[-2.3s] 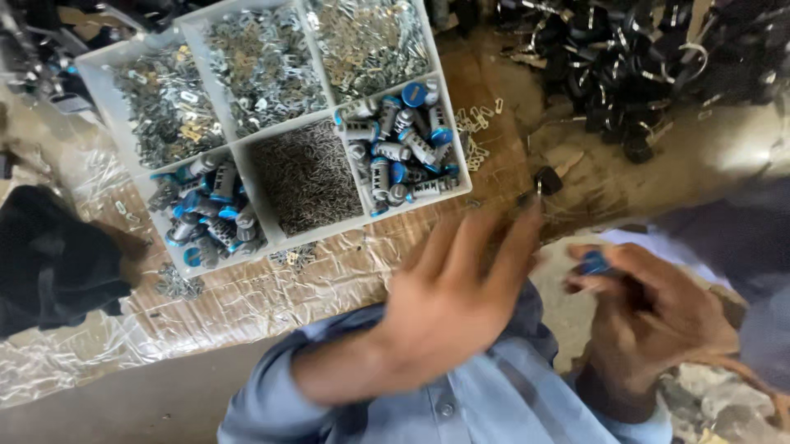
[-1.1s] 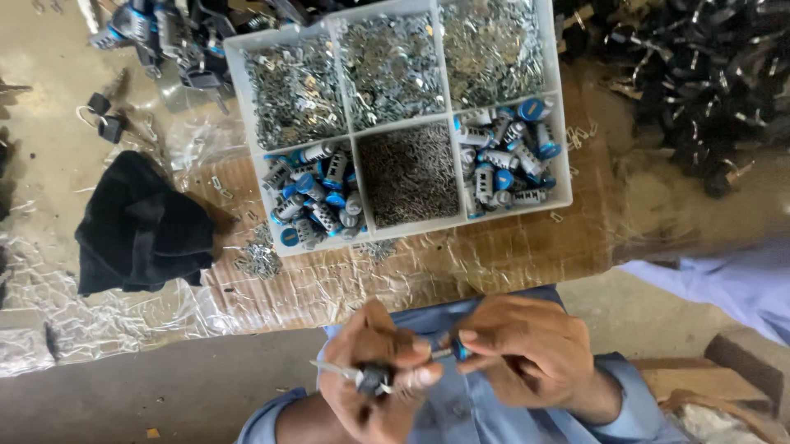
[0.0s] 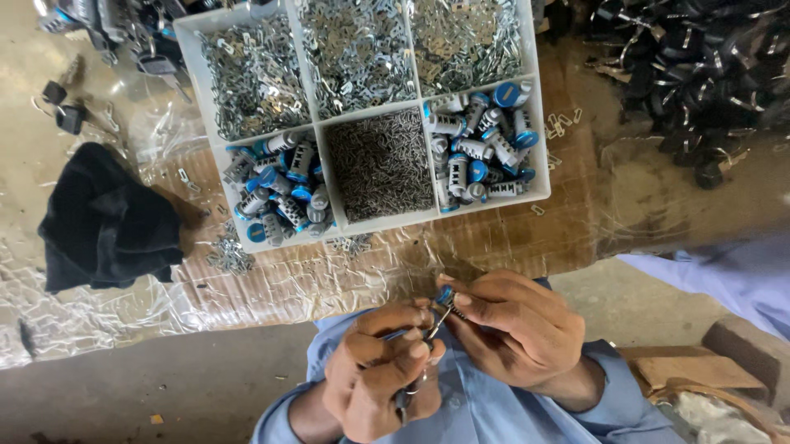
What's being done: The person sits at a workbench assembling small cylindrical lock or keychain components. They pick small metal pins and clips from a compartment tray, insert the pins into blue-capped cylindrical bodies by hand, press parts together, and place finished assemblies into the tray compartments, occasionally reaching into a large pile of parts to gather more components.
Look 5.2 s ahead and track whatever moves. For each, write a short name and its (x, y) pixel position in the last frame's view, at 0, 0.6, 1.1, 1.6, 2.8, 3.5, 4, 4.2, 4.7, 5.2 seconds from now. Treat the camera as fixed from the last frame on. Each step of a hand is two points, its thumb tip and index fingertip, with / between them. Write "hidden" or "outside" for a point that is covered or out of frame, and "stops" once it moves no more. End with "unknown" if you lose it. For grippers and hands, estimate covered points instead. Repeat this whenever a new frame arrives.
black-headed keys on a ring: (411, 376) (359, 352) (364, 339) (367, 362) (389, 340) (391, 343) hidden hidden hidden hidden
grey lock cylinder with blue cap: (447, 301) (434, 288) (445, 312) (448, 299) (471, 289) (428, 314) hidden hidden hidden hidden
grey lock cylinder with blue cap: hidden hidden hidden hidden hidden hidden hidden (441, 123) (423, 118) (434, 140)
left hand: (443, 339)/(415, 345) (404, 326)/(378, 322) (408, 330)/(388, 325) (387, 321)/(398, 291) (364, 353)/(380, 343) (405, 329)/(399, 319) (313, 248)/(344, 218) (231, 147)/(146, 109) (381, 165)/(374, 143) (391, 165)/(382, 140)
right hand: (444, 308)/(464, 296) (440, 296)/(454, 282) (453, 312)/(453, 296) (450, 302)/(457, 289) (464, 288)/(478, 268) (421, 325)/(432, 295) (476, 300)/(501, 225) (450, 160)/(457, 118) (432, 144)/(418, 102) (430, 168)/(432, 115)

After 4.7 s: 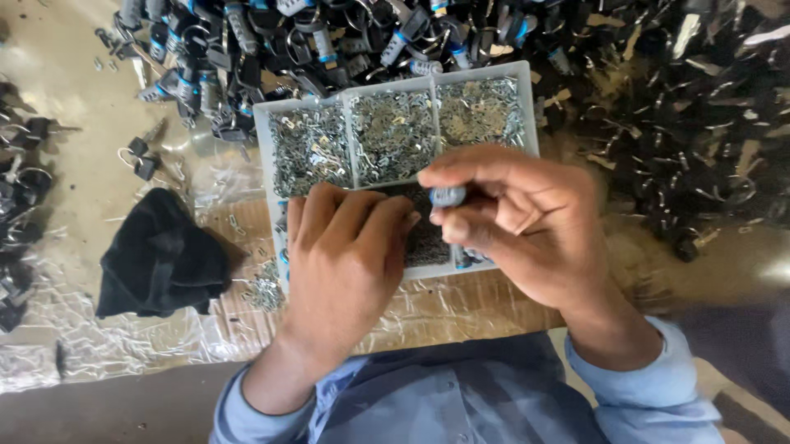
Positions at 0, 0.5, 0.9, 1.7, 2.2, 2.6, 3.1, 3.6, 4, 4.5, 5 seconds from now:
grey lock cylinder with blue cap: (447, 196) (453, 212) (446, 227) (439, 225) (437, 235) (438, 232) (443, 233) (453, 208) (450, 199) (444, 211) (439, 224)
left hand: (406, 227)/(402, 210) (416, 229)/(412, 210) (426, 224)/(419, 214) (423, 226)/(413, 217) (416, 229)/(396, 229) (416, 232)/(402, 233) (427, 238)/(398, 244) (418, 218)/(408, 208) (408, 220)/(407, 207) (412, 223)/(408, 204) (421, 235)/(418, 221)
right hand: (452, 216)/(444, 184) (448, 233)/(453, 193) (448, 236)/(447, 204) (444, 240)/(444, 207) (444, 243)/(444, 212) (445, 241)/(445, 210) (449, 244)/(452, 217) (451, 228)/(457, 187) (451, 225)/(457, 166) (445, 233)/(447, 192) (445, 241)/(449, 203)

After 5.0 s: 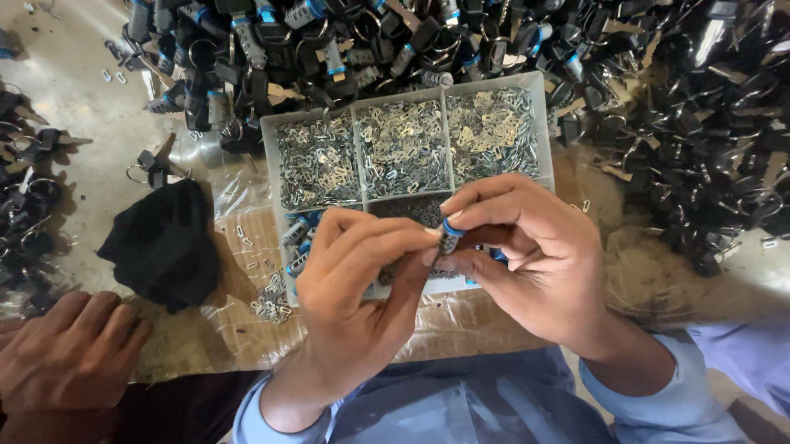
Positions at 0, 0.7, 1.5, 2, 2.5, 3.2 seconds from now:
grey lock cylinder with blue cap: (449, 238) (447, 246) (436, 255) (457, 225) stops
left hand: (431, 250)/(427, 237) (431, 257)/(419, 246) (434, 264)/(416, 239) (429, 249)/(423, 239) (436, 230)/(424, 219) (425, 231)/(421, 218)
right hand: (455, 256)/(460, 217) (448, 267)/(452, 236) (446, 270)/(442, 244) (463, 244)/(466, 204) stops

